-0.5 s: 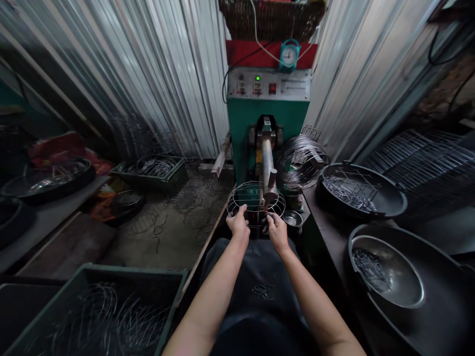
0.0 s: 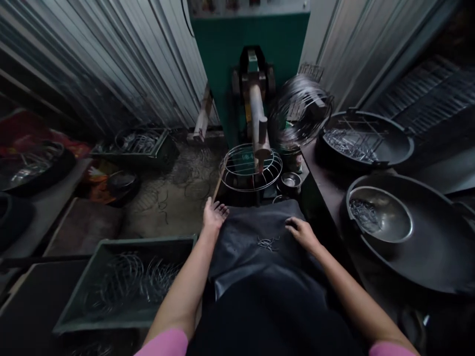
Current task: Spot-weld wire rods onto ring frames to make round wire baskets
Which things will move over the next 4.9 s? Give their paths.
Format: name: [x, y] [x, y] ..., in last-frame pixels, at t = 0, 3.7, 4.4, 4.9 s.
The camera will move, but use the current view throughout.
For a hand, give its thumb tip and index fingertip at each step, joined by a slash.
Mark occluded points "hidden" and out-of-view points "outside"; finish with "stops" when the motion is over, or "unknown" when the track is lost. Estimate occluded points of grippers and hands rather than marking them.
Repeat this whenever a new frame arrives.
short wire rod: hidden [288, 233] [262, 183] [263, 181]
left hand: [212, 199]/[219, 202] [229, 168]/[222, 175] [236, 168]/[227, 171] [238, 166]/[230, 170]
right hand: [285, 226]/[283, 223] [289, 233]/[288, 235] [261, 186]/[260, 187] [263, 181]/[263, 183]

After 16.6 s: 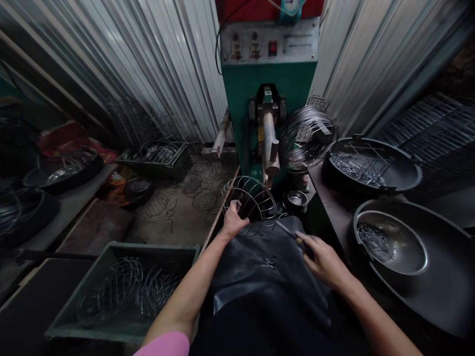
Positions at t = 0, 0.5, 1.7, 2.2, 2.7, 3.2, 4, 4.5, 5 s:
round wire basket: [250, 206] [252, 204] [255, 206] [262, 204] [264, 199] [269, 205] [268, 206] [268, 203] [269, 201]
metal hand tool with dark handle: [295, 238] [308, 236] hidden hidden hidden hidden hidden hidden hidden
left hand: [247, 217]/[241, 205] [248, 217]/[241, 205] [253, 214]/[247, 198] [262, 211]/[255, 199] [268, 208]/[259, 200] [270, 208]/[262, 203] [266, 204]/[261, 206] [264, 200]/[263, 204] [263, 195]/[261, 204]
right hand: [305, 251]/[295, 232] [305, 249]/[301, 227] [339, 261]/[332, 257] [275, 204]/[275, 209] [278, 195]/[278, 200] [279, 196]/[278, 201] [279, 201]/[278, 204] [273, 193]/[273, 195] [274, 194]/[273, 194]

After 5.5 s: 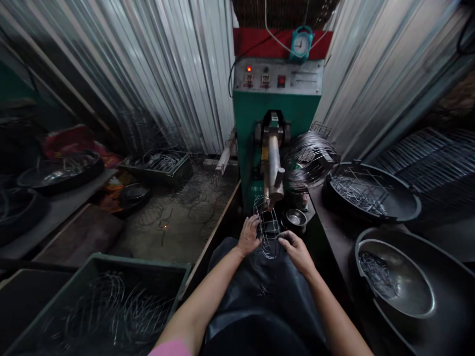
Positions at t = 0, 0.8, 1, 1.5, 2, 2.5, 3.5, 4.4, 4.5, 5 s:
left hand: [261, 238]/[262, 222] [263, 239]/[262, 224] [262, 237]/[261, 222] [262, 236]/[261, 220] [262, 233]/[258, 216] [261, 234]/[257, 217] [265, 230]/[256, 217] [267, 228]/[258, 219] [267, 228]/[258, 220] [263, 220]/[257, 219]
right hand: [279, 238]/[278, 239] [278, 229]/[277, 230] [278, 225]/[276, 225] [277, 235]/[277, 236] [279, 229]/[278, 231] [278, 226]/[278, 229] [277, 226]/[276, 228] [280, 228]/[279, 225] [282, 236]/[280, 236] [276, 219]/[273, 218]

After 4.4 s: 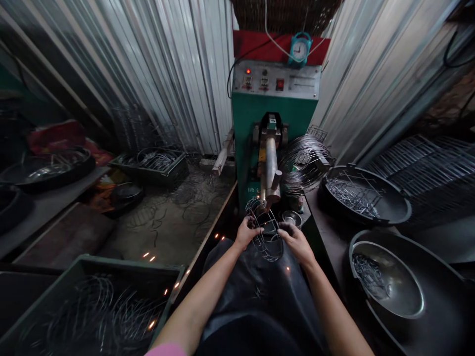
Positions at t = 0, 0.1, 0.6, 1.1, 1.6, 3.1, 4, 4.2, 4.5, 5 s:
left hand: [263, 229]/[255, 220] [263, 229]/[255, 221] [260, 221]/[254, 219] [259, 221]/[257, 221] [256, 221]/[256, 227] [256, 238]/[260, 226] [256, 237]/[258, 222] [256, 236]/[258, 222] [258, 236]/[257, 220] [259, 242]/[255, 225]
right hand: [277, 229]/[276, 226] [278, 237]/[277, 237] [272, 219]/[270, 219] [275, 224]/[274, 227] [274, 222]/[273, 224] [279, 234]/[278, 236] [275, 233]/[276, 235] [275, 232]/[276, 235] [273, 223]/[274, 226] [288, 252]/[285, 248]

